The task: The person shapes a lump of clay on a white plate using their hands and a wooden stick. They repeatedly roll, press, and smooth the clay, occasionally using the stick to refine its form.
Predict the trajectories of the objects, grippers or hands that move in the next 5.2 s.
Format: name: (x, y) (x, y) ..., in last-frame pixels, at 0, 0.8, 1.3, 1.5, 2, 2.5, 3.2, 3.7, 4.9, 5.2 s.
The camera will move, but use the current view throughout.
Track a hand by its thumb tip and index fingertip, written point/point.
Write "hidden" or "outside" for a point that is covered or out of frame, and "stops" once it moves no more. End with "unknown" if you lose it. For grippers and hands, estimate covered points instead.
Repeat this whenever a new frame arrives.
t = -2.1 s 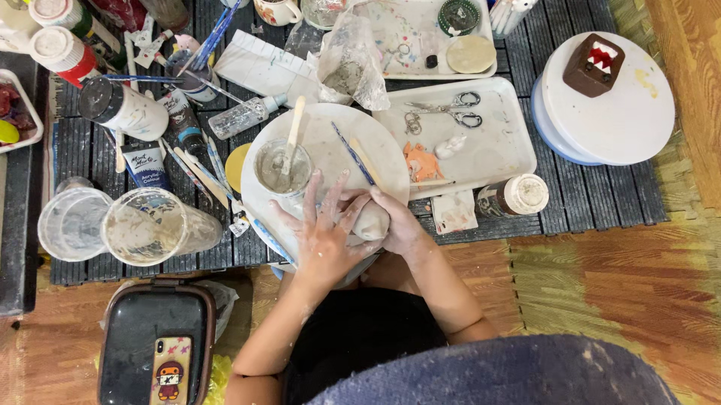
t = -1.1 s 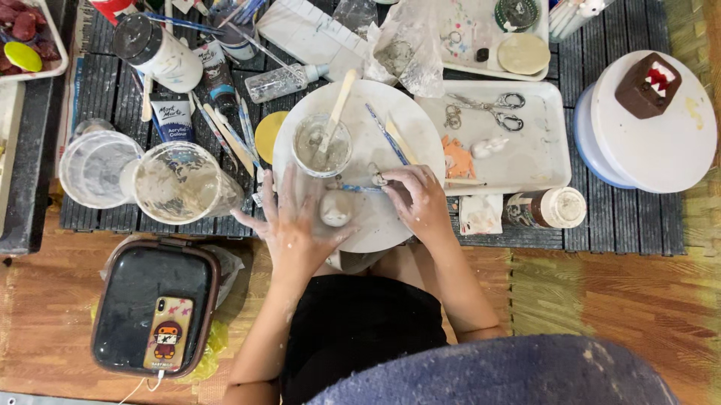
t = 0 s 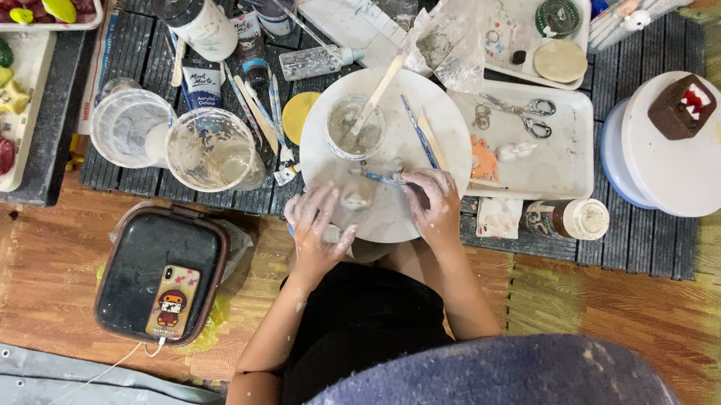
rounded gray clay lump: (357, 194) (357, 194) (357, 194) (357, 194) (357, 193) hidden hidden (376, 204) stops
round white turntable plate: (385, 155) (385, 155) (385, 155) (385, 155) (385, 155) (381, 160) (412, 169) stops
small gray clay scrap: (398, 177) (398, 175) (401, 174) (401, 173) (401, 173) (394, 183) (385, 197) (334, 190) (403, 121) (406, 134)
left hand: (358, 225)/(338, 190) (356, 229)/(337, 198) (357, 232)/(343, 205) (352, 228)/(337, 204) (379, 213)/(346, 172) (387, 223)/(381, 191) (393, 209)/(391, 186) (345, 189)/(332, 178) (415, 153)/(408, 138) (410, 181)/(405, 164)
right hand: (404, 187)/(406, 177) (405, 186)/(408, 175) (405, 184)/(409, 175) (407, 184)/(411, 174) (413, 184)/(413, 174) (417, 192)/(419, 187) (391, 189)/(390, 181) (418, 177)/(419, 167) (426, 177)/(430, 167) (445, 170)/(437, 160)

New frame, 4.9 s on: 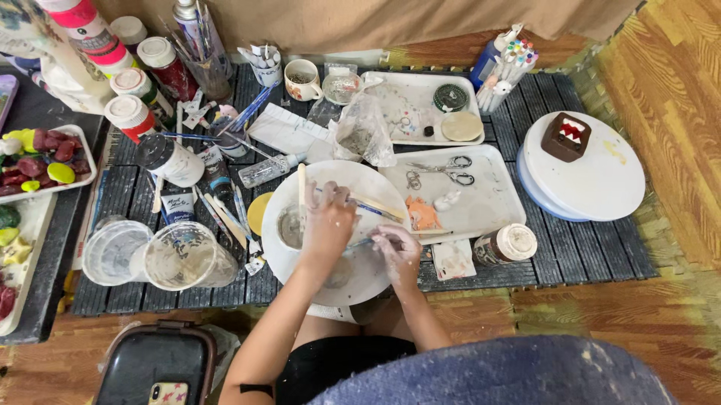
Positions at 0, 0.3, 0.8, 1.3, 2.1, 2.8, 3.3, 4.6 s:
small gray clay scrap: (338, 196) (340, 204) (345, 219) stops
left hand: (358, 219)/(349, 209) (353, 240)/(345, 227) (324, 249)/(324, 236) (277, 281)/(285, 246) (329, 288)/(314, 259) (362, 273)/(363, 254) (354, 272)/(353, 257) (311, 255)/(305, 245)
right hand: (375, 237)/(377, 228) (390, 228)/(382, 221) (384, 233)/(375, 232) (371, 247)/(370, 246) (362, 255)/(360, 253) (373, 268)/(373, 262) (373, 261)/(373, 256) (355, 219)/(343, 206)

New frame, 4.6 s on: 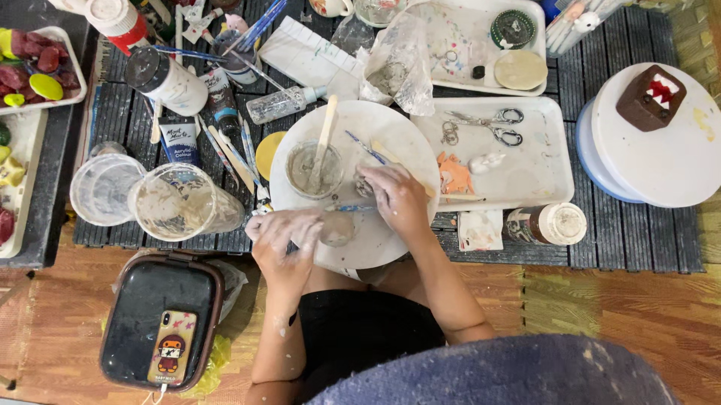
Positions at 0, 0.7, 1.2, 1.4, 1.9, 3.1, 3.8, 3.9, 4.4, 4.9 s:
blue sculpting tool with white tip: (357, 208) (357, 208) (357, 208) (357, 208) (357, 208) (357, 208) (360, 218) (368, 207) (402, 212) (439, 219)
left hand: (319, 224)/(314, 213) (355, 231)/(351, 205) (347, 235)/(335, 206) (326, 240)/(315, 216) (301, 235)/(296, 214) (385, 285)/(399, 272) (302, 265)/(294, 258) (297, 257)/(293, 246) (305, 233)/(300, 226) (312, 242)/(307, 228)
right hand: (374, 181)/(360, 166) (365, 224)/(359, 215) (390, 212)/(384, 202) (392, 211)/(392, 206) (399, 219)/(390, 212) (405, 271)/(414, 262) (392, 220)/(391, 210) (404, 212)/(400, 203) (443, 204)/(439, 197) (459, 205)/(465, 191)

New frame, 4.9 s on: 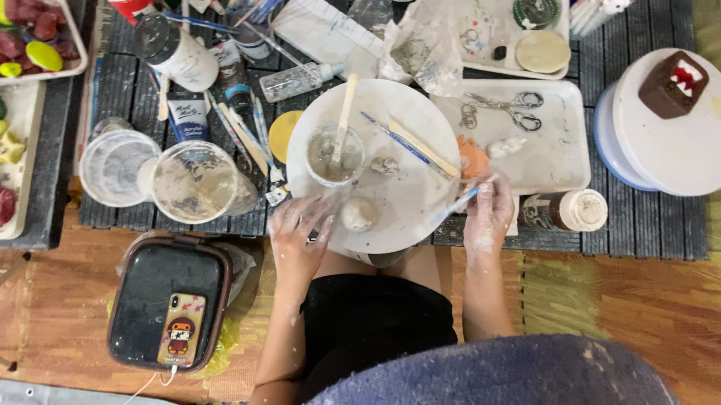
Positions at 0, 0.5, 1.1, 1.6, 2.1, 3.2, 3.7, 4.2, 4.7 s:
blue sculpting tool with white tip: (465, 198) (489, 218) (422, 170) stops
wooden modeling knife: (422, 146) (422, 146) (418, 148) (454, 143) (427, 229) (426, 208) (422, 191) (429, 194) (431, 196)
left hand: (331, 218)/(326, 204) (333, 218)/(332, 201) (371, 245)/(351, 204) (375, 239)/(354, 198) (377, 240)/(358, 201) (379, 244)/(357, 207) (386, 248)/(347, 216) (393, 237)/(354, 194) (392, 233)/(353, 193)
right hand: (483, 184)/(488, 169) (499, 179)/(493, 168) (437, 167)/(446, 155) (491, 141)/(489, 143) (454, 169)/(441, 185) (464, 187)/(445, 194) (436, 192)/(436, 179) (439, 193)/(432, 183) (426, 194)/(432, 190)

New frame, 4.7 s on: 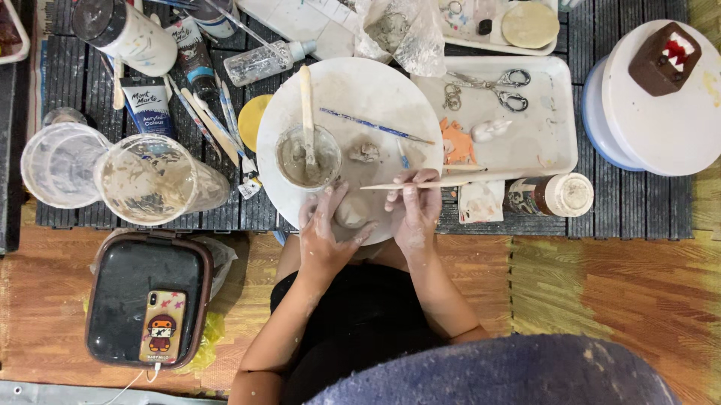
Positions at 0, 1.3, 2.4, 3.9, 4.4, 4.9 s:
wooden modeling knife: (415, 186) (416, 195) (417, 197) (414, 196) (417, 195) (446, 142)
left hand: (374, 225)/(331, 186) (370, 227)/(323, 181) (370, 229)/(331, 180) (370, 226)/(329, 178) (370, 226)/(329, 178) (367, 239)/(329, 193)
right hand: (409, 185)/(416, 179) (399, 196)/(404, 190) (401, 194)/(412, 189) (397, 194)/(406, 188) (402, 194)/(410, 190) (424, 152)/(426, 138)

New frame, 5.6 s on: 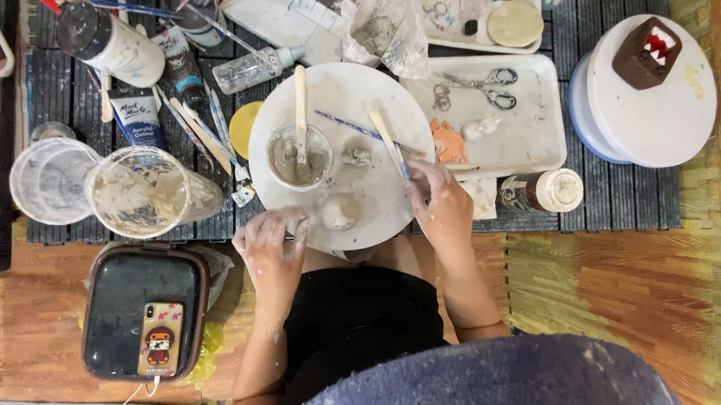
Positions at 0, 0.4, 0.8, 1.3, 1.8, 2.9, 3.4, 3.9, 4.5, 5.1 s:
blue sculpting tool with white tip: (406, 172) (389, 167) (367, 195) stops
thin blue paintbrush: (365, 132) (365, 132) (333, 126) (360, 43) (2, 173) (403, 206) (448, 189) (400, 171) stops
left hand: (306, 226)/(300, 214) (305, 228)/(297, 218) (304, 225)/(299, 214) (304, 219)/(292, 211) (305, 218)/(289, 206) (296, 218)/(287, 214) (295, 225)/(287, 223) (332, 235)/(322, 227) (347, 238)/(343, 223) (325, 233)/(307, 207)
right hand: (407, 185)/(413, 165) (386, 174)/(387, 157) (353, 125)/(352, 118) (395, 25)/(399, 21) (42, 186)/(37, 172) (422, 195)/(421, 195) (459, 186)/(459, 183) (426, 199)/(411, 182) (352, 235)/(354, 220) (354, 216)/(344, 199)

